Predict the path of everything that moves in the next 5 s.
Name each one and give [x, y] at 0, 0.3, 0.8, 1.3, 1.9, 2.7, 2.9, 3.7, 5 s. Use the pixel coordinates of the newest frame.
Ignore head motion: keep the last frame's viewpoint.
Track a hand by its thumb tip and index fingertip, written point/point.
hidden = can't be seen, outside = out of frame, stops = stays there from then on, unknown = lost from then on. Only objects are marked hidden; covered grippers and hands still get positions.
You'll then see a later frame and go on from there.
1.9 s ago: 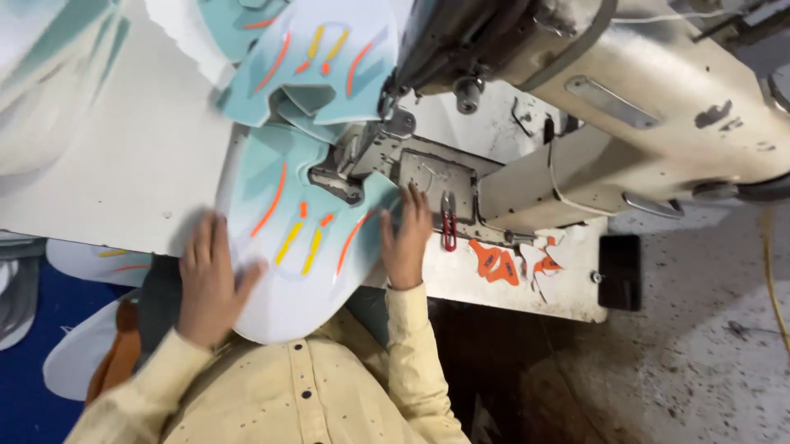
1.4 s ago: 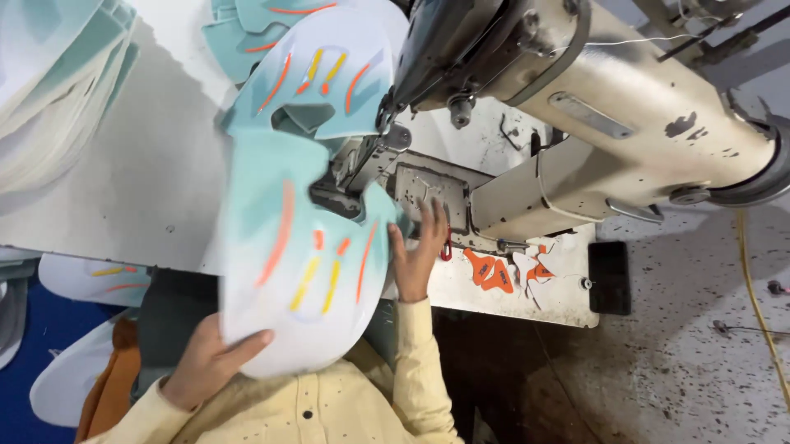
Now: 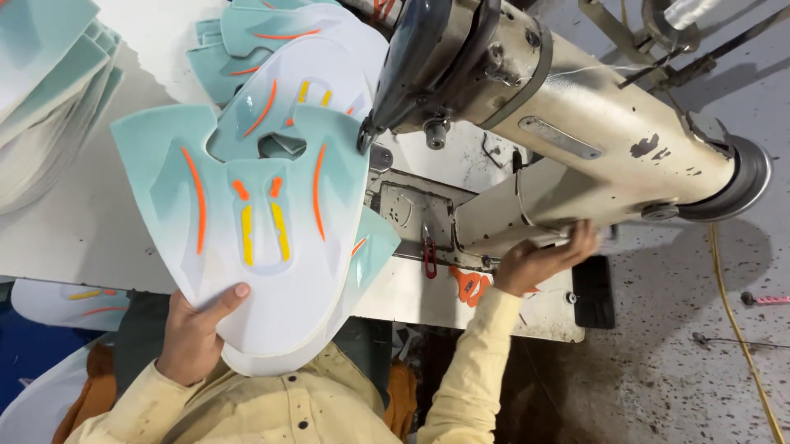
teal and white shoe upper: [309, 89] [309, 89] [307, 90] [313, 9] stops
teal and white shoe upper: [262, 224] [262, 241] [269, 233] [262, 238] [267, 215] [288, 126] [295, 103] [245, 104] [280, 126]
left hand: [241, 292]/[244, 265] [241, 309]/[243, 283] [255, 295]/[255, 278] [250, 302]/[249, 284] [206, 260]/[221, 244] [256, 164]/[253, 142] [265, 141]/[260, 121] [280, 173]/[269, 156] [299, 207]/[276, 161]
right hand: [542, 228]/[581, 219] [531, 243]/[574, 223] [379, 126]/[386, 113] [388, 144]/[380, 144] [349, 211]/[332, 212] [335, 215]/[315, 219] [343, 190]/[322, 198] [334, 182]/[321, 181] [356, 179]/[345, 191]

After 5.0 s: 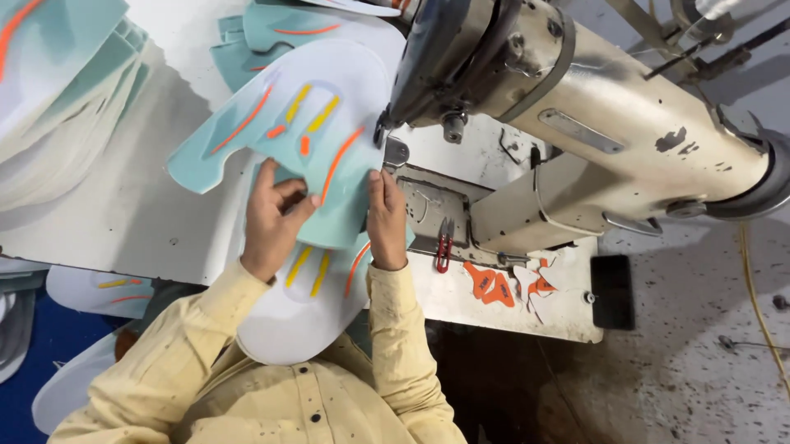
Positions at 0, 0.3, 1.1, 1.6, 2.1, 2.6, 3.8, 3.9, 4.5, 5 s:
teal and white shoe upper: [306, 118] [320, 95] [334, 44] [332, 92] [332, 92] [332, 92] [332, 92] [332, 92] [335, 59] [324, 27]
teal and white shoe upper: [306, 271] [306, 271] [306, 271] [306, 271] [310, 270] [288, 267] [290, 234] [290, 235] [297, 244] [283, 218]
left hand: [322, 200]/[300, 154] [334, 167]/[310, 128] [349, 106]/[326, 65] [298, 186]/[284, 154] [262, 301]/[235, 255] [254, 325]/[254, 285] [257, 288]/[259, 266] [260, 289]/[261, 269] [276, 294]/[264, 264] [249, 271]/[252, 252]
right hand: [378, 174]/[367, 186] [376, 180]/[365, 186] [597, 221]/[618, 206] [444, 246]/[461, 223] [383, 261]/[388, 235] [376, 189]/[362, 191] [574, 227]/[618, 220] [576, 220]/[618, 207] [392, 141]/[396, 123] [357, 238]/[344, 233]

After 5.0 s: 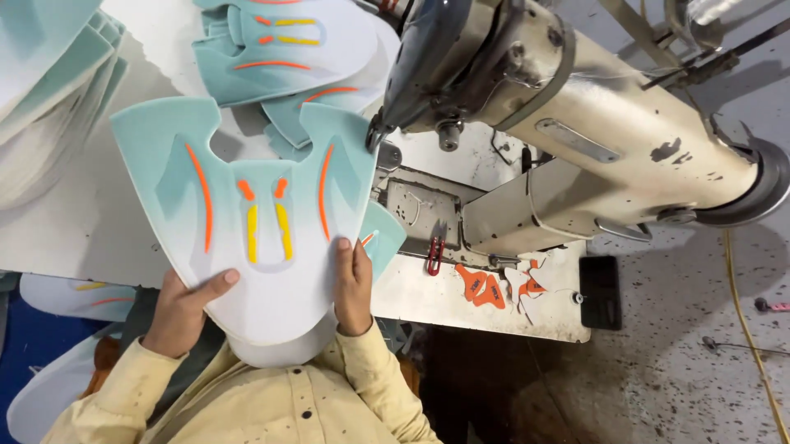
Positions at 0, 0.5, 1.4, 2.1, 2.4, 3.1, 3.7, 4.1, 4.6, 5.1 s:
teal and white shoe upper: [267, 223] [276, 166] [292, 83] [248, 88] [246, 138] [281, 147] [296, 97] [307, 60] [324, 27] [320, 72]
left hand: [233, 276]/[236, 256] [239, 210]/[239, 180] [265, 120]/[258, 100] [286, 180]/[271, 154] [143, 189]/[196, 175] [297, 236]/[270, 188] [321, 177]/[293, 131] [337, 133]/[309, 87] [348, 97]/[317, 50] [282, 216]/[251, 178]
right hand: [346, 239]/[333, 234] [357, 183]/[341, 195] [341, 193]/[320, 206] [331, 183]/[320, 178] [348, 180]/[337, 173] [362, 174]/[347, 179] [361, 182]/[347, 185] [366, 177]/[345, 184] [574, 227]/[606, 215] [395, 232]/[414, 208]

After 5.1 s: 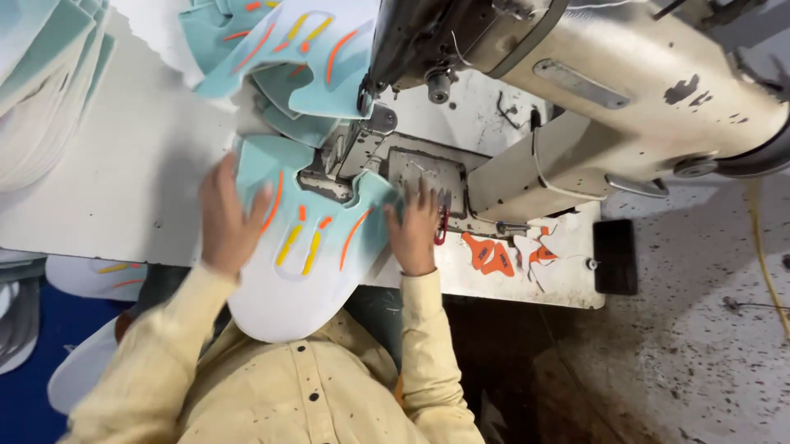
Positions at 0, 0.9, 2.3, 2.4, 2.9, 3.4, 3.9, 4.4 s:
teal and white shoe upper: [305, 33] [305, 33] [308, 61] [305, 7] outside stops
teal and white shoe upper: [302, 242] [259, 245] [278, 219] [284, 213] [256, 199] [252, 148] [261, 93] [265, 44]
left hand: [273, 193]/[238, 155] [231, 303]/[229, 268] [269, 263]/[265, 247] [270, 269]/[262, 248] [228, 250]/[228, 231] [213, 190]/[213, 164] [231, 135]/[222, 107] [240, 88]/[224, 61]
right hand: [393, 206]/[412, 180] [354, 144]/[344, 156] [391, 85]/[388, 70] [402, 71]/[397, 66] [337, 205]/[329, 198] [338, 155]/[323, 157] [319, 187]/[308, 186] [328, 147]/[310, 161]

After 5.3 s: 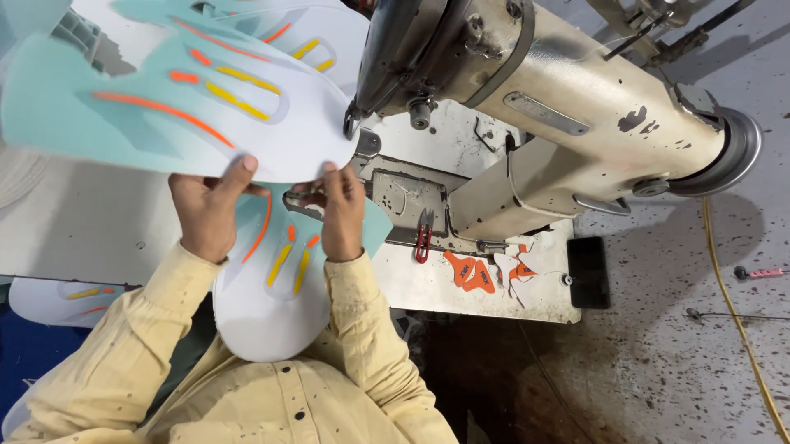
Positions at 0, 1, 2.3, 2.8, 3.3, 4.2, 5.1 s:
teal and white shoe upper: [226, 86] [260, 154] [279, 37] [285, 34] [273, 34] [261, 196] [246, 198]
small metal bobbin cover: [368, 143] [368, 143] [368, 143] [368, 143] [368, 143] [368, 143] [388, 138]
left hand: [250, 159]/[242, 143] [287, 250]/[253, 191] [322, 112]/[274, 58] [328, 106]/[285, 53] [323, 101]/[275, 51] [249, 273]/[227, 243] [214, 263]/[214, 258]
right hand: [330, 164]/[313, 168] [344, 168]/[327, 168] [469, 162]/[450, 152] [577, 207]/[602, 189] [757, 154]/[745, 133] [419, 153]/[411, 141] [388, 144]/[390, 134]

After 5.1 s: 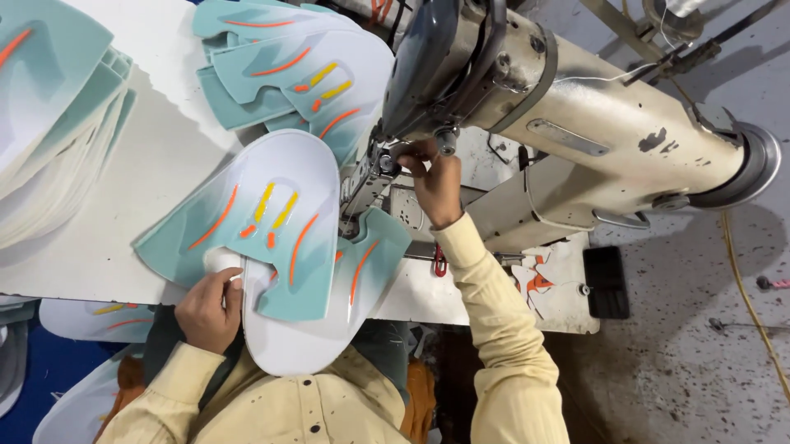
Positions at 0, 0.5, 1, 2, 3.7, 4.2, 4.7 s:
small metal bobbin cover: [405, 154] [433, 153] [435, 187] [437, 240] [414, 249] stops
right hand: [404, 159]/[406, 149] [437, 152]/[442, 137] [409, 151]/[398, 154] [430, 244]/[441, 231] [552, 212]/[545, 204] [548, 207]/[541, 199] [586, 214]/[570, 209]

